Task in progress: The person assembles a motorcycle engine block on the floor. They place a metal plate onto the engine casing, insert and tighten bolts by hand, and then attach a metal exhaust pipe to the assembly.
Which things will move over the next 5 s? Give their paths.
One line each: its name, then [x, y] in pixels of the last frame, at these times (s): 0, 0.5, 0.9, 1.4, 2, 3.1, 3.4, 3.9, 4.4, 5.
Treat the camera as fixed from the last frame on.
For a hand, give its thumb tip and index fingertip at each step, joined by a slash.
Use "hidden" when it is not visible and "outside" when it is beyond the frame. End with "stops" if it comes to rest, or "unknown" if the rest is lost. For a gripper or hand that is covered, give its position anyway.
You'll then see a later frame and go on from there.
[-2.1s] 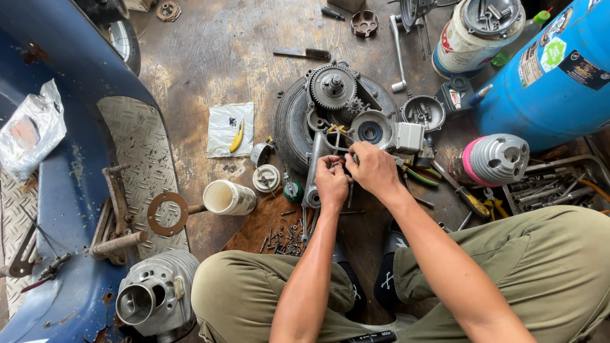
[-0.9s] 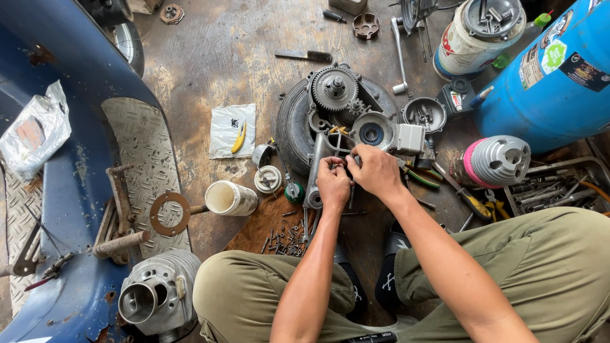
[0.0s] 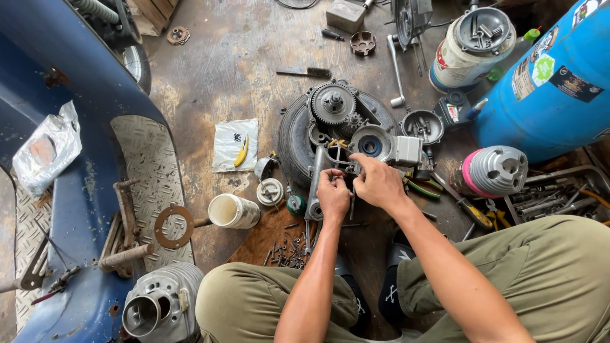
left hand: [340, 178]/[343, 175] [339, 179]/[342, 176] [340, 180]/[343, 176] [339, 179]/[338, 172] [340, 179]/[339, 169] [341, 180]/[341, 171] [340, 180]/[341, 172] [341, 179]/[341, 172] [341, 177]/[340, 170] [376, 199]/[373, 188]
right hand: [359, 178]/[353, 161] [355, 176]/[353, 163] [351, 172]/[355, 163] [350, 173]/[357, 167] [355, 173]/[352, 163] [350, 174]/[354, 165] [349, 177]/[352, 164] [358, 179]/[363, 176] [423, 151]/[416, 141] [393, 176]/[394, 170]

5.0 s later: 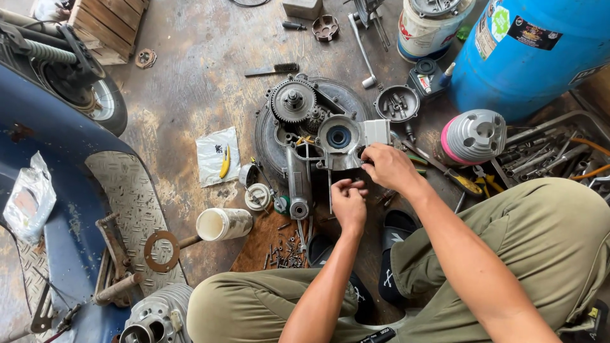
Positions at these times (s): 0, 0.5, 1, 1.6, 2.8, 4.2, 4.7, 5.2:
left hand: [353, 192]/[349, 181] [361, 185]/[350, 173] stops

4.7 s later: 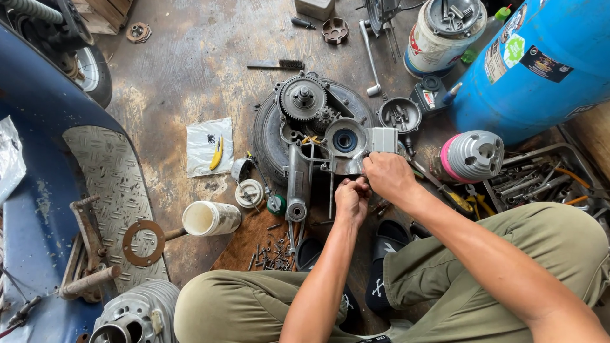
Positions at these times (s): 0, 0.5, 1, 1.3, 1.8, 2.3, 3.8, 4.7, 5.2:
grey metal engine casing with gears: [319, 139] [319, 139] [319, 139] [319, 139] [319, 139] [319, 139] [319, 139] [320, 139] [306, 140]
left hand: [360, 185]/[345, 179] [361, 186]/[346, 179] [363, 186]/[347, 178] [362, 184]/[349, 178] [359, 189]/[347, 179] [358, 188]/[346, 179] [359, 185]/[348, 172] [289, 108]/[283, 125] [259, 116]/[274, 123]
right hand: [368, 166]/[373, 168] [365, 165]/[377, 168] [368, 163]/[383, 176] [369, 166]/[385, 175] [373, 168]/[380, 170] [366, 165]/[381, 167] [358, 162]/[379, 166] [368, 129]/[374, 141] [358, 137]/[373, 137]

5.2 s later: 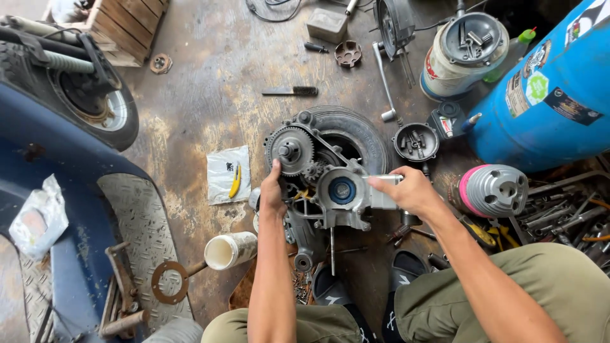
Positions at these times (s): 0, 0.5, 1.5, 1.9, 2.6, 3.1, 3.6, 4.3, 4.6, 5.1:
grey metal engine casing with gears: [318, 187] [320, 198] [347, 178] [343, 182] [329, 207] [323, 203] [317, 208] [317, 208] [325, 199] [324, 195]
left hand: [271, 161]/[287, 164] [264, 156]/[281, 154] [311, 167]/[332, 170] [313, 171]/[336, 177] [312, 190]/[318, 191] [323, 199]/[323, 197] [310, 190]/[314, 189] [287, 175]/[291, 156] [302, 173]/[302, 157] [303, 170]/[301, 155]
right hand: [372, 186]/[388, 181] [357, 224]/[378, 192] [343, 168]/[369, 150] [331, 168]/[362, 159] [311, 169]/[342, 156] [308, 164]/[330, 151] [307, 165]/[318, 155] [333, 167]/[309, 158] [353, 188]/[353, 196] [345, 200]/[333, 192]

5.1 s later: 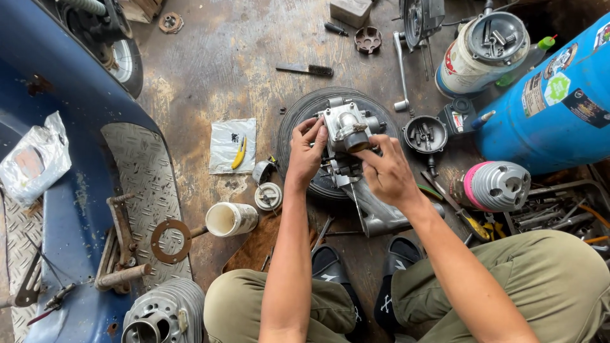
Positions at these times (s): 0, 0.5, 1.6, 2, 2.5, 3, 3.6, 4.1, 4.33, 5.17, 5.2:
left hand: [326, 129]/[324, 115] [323, 128]/[320, 116] [296, 158]/[300, 154] [312, 172]/[315, 173] [320, 170]/[320, 167] [316, 168]/[317, 166] [307, 169]/[312, 167] [319, 180]/[321, 177] [325, 181]/[327, 177] [320, 163]/[319, 164] [321, 161]/[319, 162]
right hand: [366, 161]/[354, 153] [425, 134]/[413, 152] [392, 185]/[389, 179] [380, 189]/[372, 176] [352, 194]/[346, 168] [349, 189]/[343, 170] [372, 178]/[364, 165] [367, 192]/[360, 174] [363, 194]/[357, 173] stops

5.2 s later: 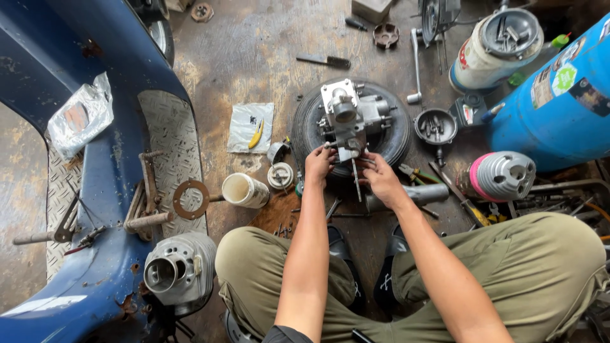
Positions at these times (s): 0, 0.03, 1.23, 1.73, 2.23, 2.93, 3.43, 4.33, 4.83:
left hand: [329, 146]/[327, 148] [330, 143]/[328, 146] [330, 145]/[327, 142] [334, 145]/[331, 140] [318, 139]/[321, 140] [307, 154]/[311, 151] [302, 168]/[303, 164] [325, 168]/[321, 157] [325, 169]/[320, 158]
right hand: [364, 173]/[361, 155] [364, 173]/[361, 155] [371, 172]/[368, 155] [373, 169]/[370, 153] [386, 147]/[384, 143] [366, 145]/[365, 146] [369, 146]/[366, 145] [371, 138]/[368, 153] [371, 139]/[368, 152]

